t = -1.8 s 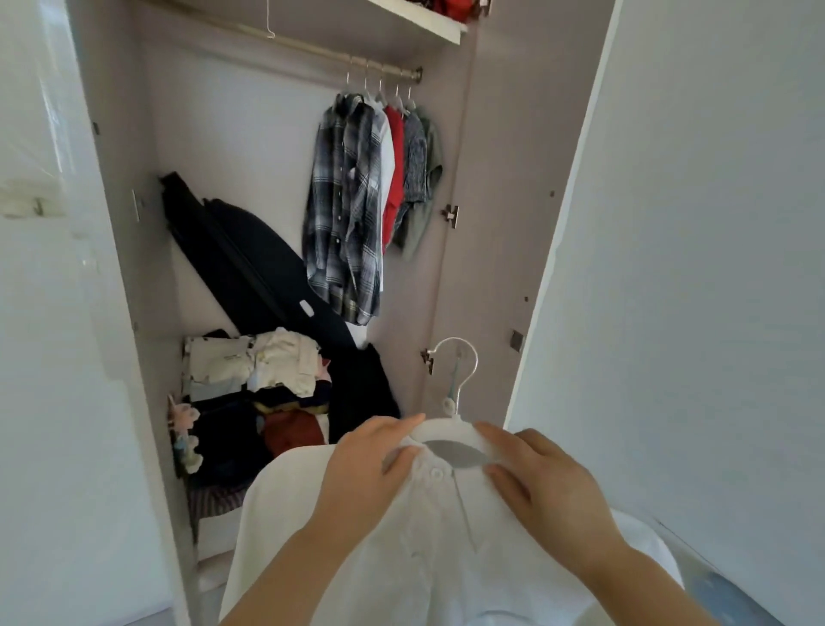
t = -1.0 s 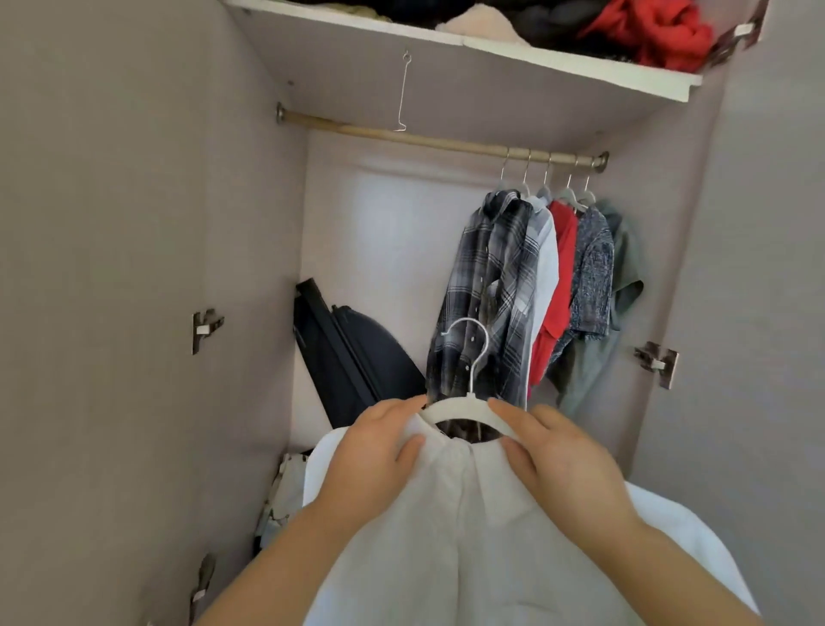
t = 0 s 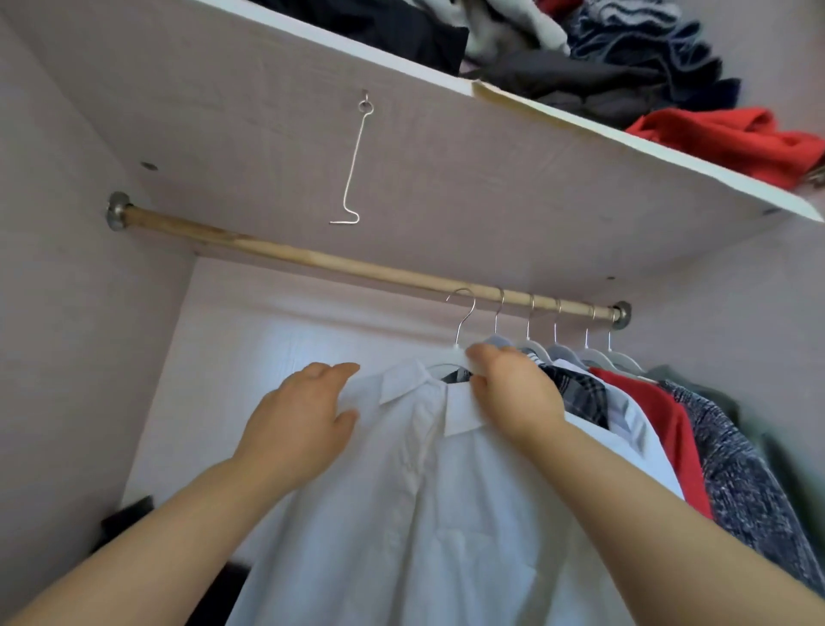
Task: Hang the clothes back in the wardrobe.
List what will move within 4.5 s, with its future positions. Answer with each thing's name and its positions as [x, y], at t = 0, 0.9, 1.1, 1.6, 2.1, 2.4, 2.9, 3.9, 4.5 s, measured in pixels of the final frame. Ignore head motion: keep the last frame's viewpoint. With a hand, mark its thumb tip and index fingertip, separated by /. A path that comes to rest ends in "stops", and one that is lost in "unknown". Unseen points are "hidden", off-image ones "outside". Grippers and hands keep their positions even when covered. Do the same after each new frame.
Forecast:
white collared shirt on a hanger: [445, 516] [464, 474] [455, 486] [453, 537] hidden hidden hidden hidden hidden
left hand: [358, 394]/[360, 343] [376, 402]/[377, 361] [367, 410]/[369, 367] outside/[245, 571] unknown
right hand: [490, 377]/[476, 370] [484, 351]/[473, 334] [481, 356]/[476, 333] outside/[335, 592] unknown

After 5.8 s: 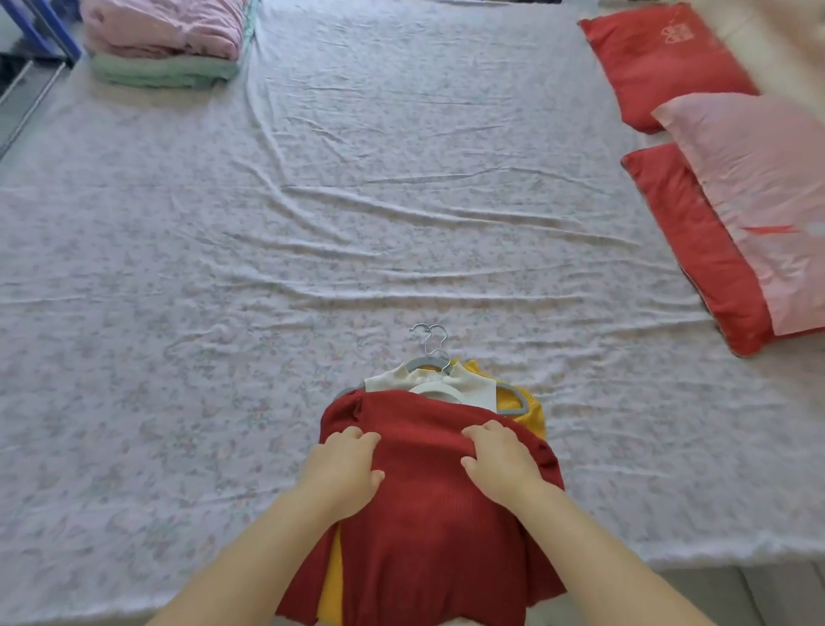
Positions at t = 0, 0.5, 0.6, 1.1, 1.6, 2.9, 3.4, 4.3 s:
dark red ribbed sweater on a hanger: [425, 516] [425, 516] [433, 488] [442, 496] [367, 563] hidden hidden hidden
left hand: [385, 461]/[379, 424] [391, 425]/[380, 400] [392, 424]/[382, 400] [420, 402]/[416, 372] [316, 500]/[330, 469] unknown
right hand: [462, 451]/[461, 421] [448, 390]/[448, 386] [447, 394]/[446, 386] [448, 414]/[441, 409] [369, 495]/[344, 498] unknown

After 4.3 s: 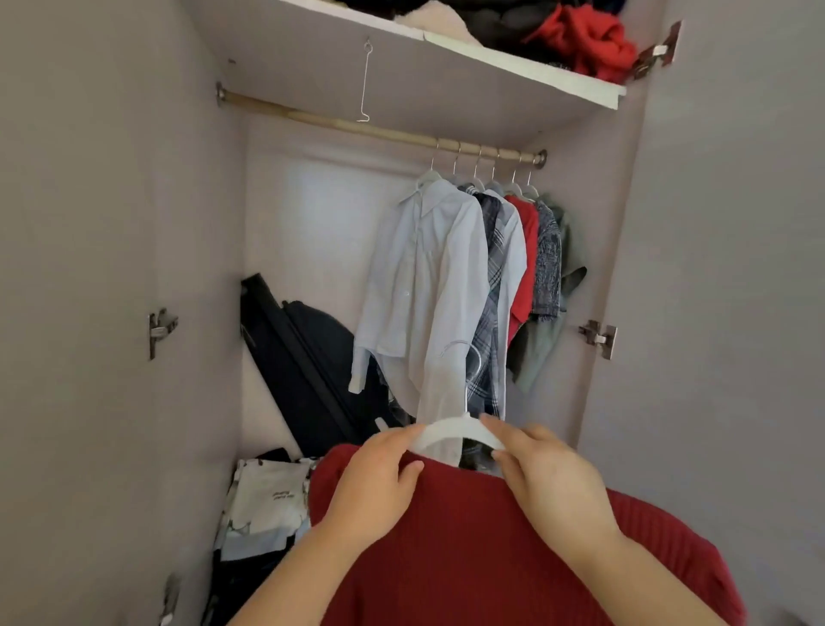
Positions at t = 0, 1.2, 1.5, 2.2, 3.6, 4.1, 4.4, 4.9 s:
dark red ribbed sweater on a hanger: [458, 561] [403, 250] [407, 240] [399, 282] hidden hidden hidden hidden
left hand: [424, 456]/[436, 413] [358, 204]/[358, 180] [364, 201]/[364, 179] [343, 255]/[340, 235] outside unknown
right hand: [494, 444]/[475, 402] [426, 179]/[423, 174] [428, 169]/[425, 164] [391, 248]/[388, 232] outside unknown

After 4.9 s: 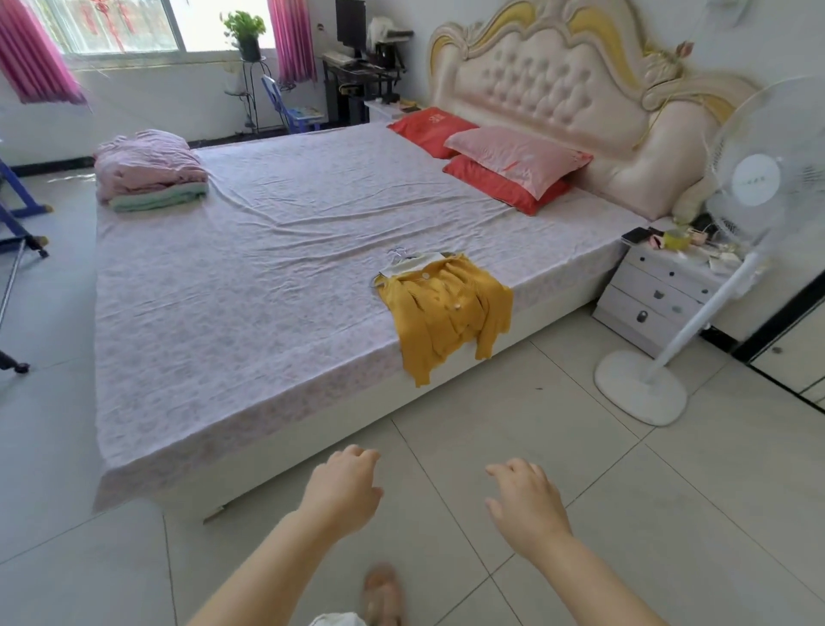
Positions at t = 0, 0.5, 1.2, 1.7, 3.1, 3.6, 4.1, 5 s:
yellow buttoned top with white neck on a hanger: [445, 307] [445, 307] [445, 307] [445, 307] [432, 267] [435, 237] [430, 263] outside
left hand: [383, 478]/[378, 442] [417, 324]/[415, 314] [431, 256]/[423, 256] [411, 239]/[403, 239] [401, 228]/[393, 225] [417, 205]/[411, 196] [417, 237]/[401, 227] unknown
right hand: [484, 487]/[482, 456] [490, 332]/[490, 320] [479, 246]/[473, 242] [443, 233]/[438, 232] [418, 226]/[417, 223] [420, 202]/[423, 190] [404, 220]/[387, 213] unknown

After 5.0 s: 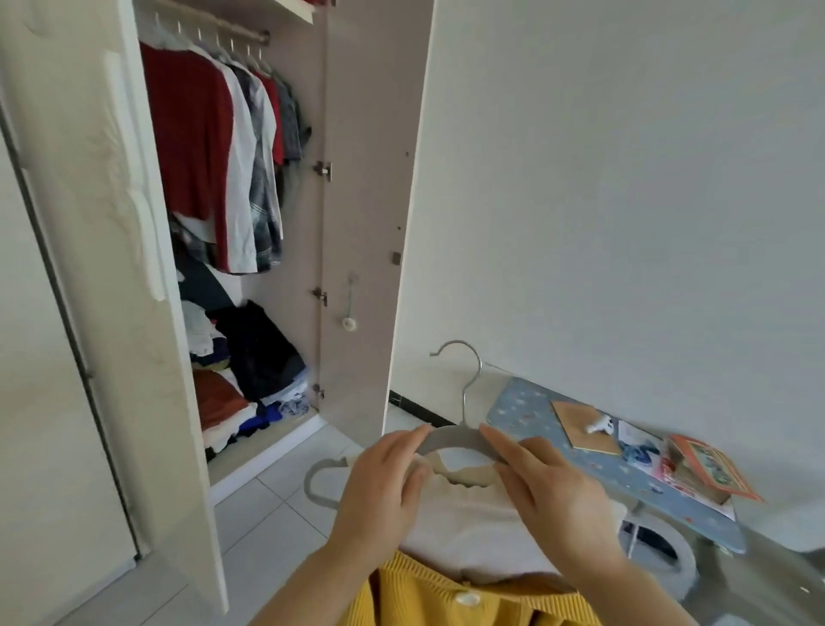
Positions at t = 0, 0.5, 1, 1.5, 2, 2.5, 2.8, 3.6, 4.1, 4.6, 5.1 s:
yellow buttoned top with white neck on a hanger: [464, 581] [398, 401] [330, 315] [260, 253] [192, 159] [160, 103] [156, 98] [153, 128] [153, 128] hidden hidden
left hand: [428, 464]/[432, 422] [367, 321]/[363, 301] [303, 256]/[298, 239] [230, 193]/[223, 178] [145, 99]/[129, 76] [99, 40]/[85, 13] [96, 40]/[84, 14] [103, 99]/[88, 77] [97, 252]/[68, 242] [265, 372]/[256, 386] [386, 421]/[398, 439]
right hand: [499, 467]/[486, 430] [413, 325]/[404, 301] [334, 263]/[322, 244] [265, 205]/[250, 185] [187, 95]/[176, 83] [163, 29]/[157, 21] [153, 28]/[148, 17] [140, 85]/[132, 69] [119, 240]/[102, 232] [223, 356]/[209, 367] [313, 425]/[315, 441]

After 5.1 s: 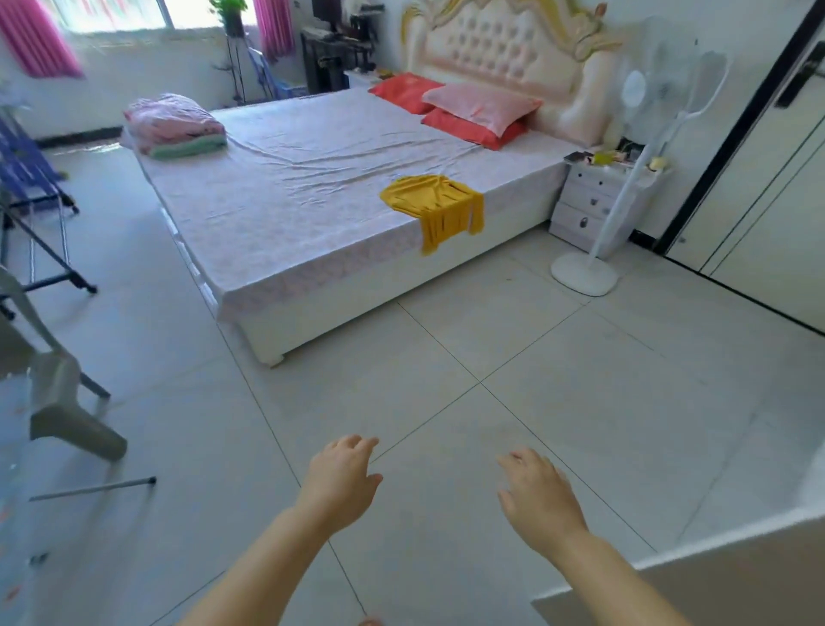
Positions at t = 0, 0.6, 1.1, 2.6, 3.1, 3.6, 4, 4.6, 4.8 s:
yellow frill-neck sweater on a hanger: [436, 207] [436, 207] [436, 207] [436, 207] [436, 207] [436, 207] [429, 208] [422, 158] [419, 142]
left hand: [382, 464]/[377, 425] [396, 306]/[393, 289] [426, 226]/[421, 218] [424, 147]/[417, 146] [408, 154]/[399, 155] [404, 176]/[396, 178] [407, 177]/[399, 178] [395, 137]/[387, 134] [393, 121]/[387, 124]
right hand: [501, 479]/[493, 457] [472, 310]/[469, 297] [481, 230]/[480, 224] [453, 145]/[449, 147] [425, 155]/[421, 158] [412, 178]/[408, 177] [415, 176]/[412, 176] [417, 131]/[411, 125] [414, 118]/[405, 109]

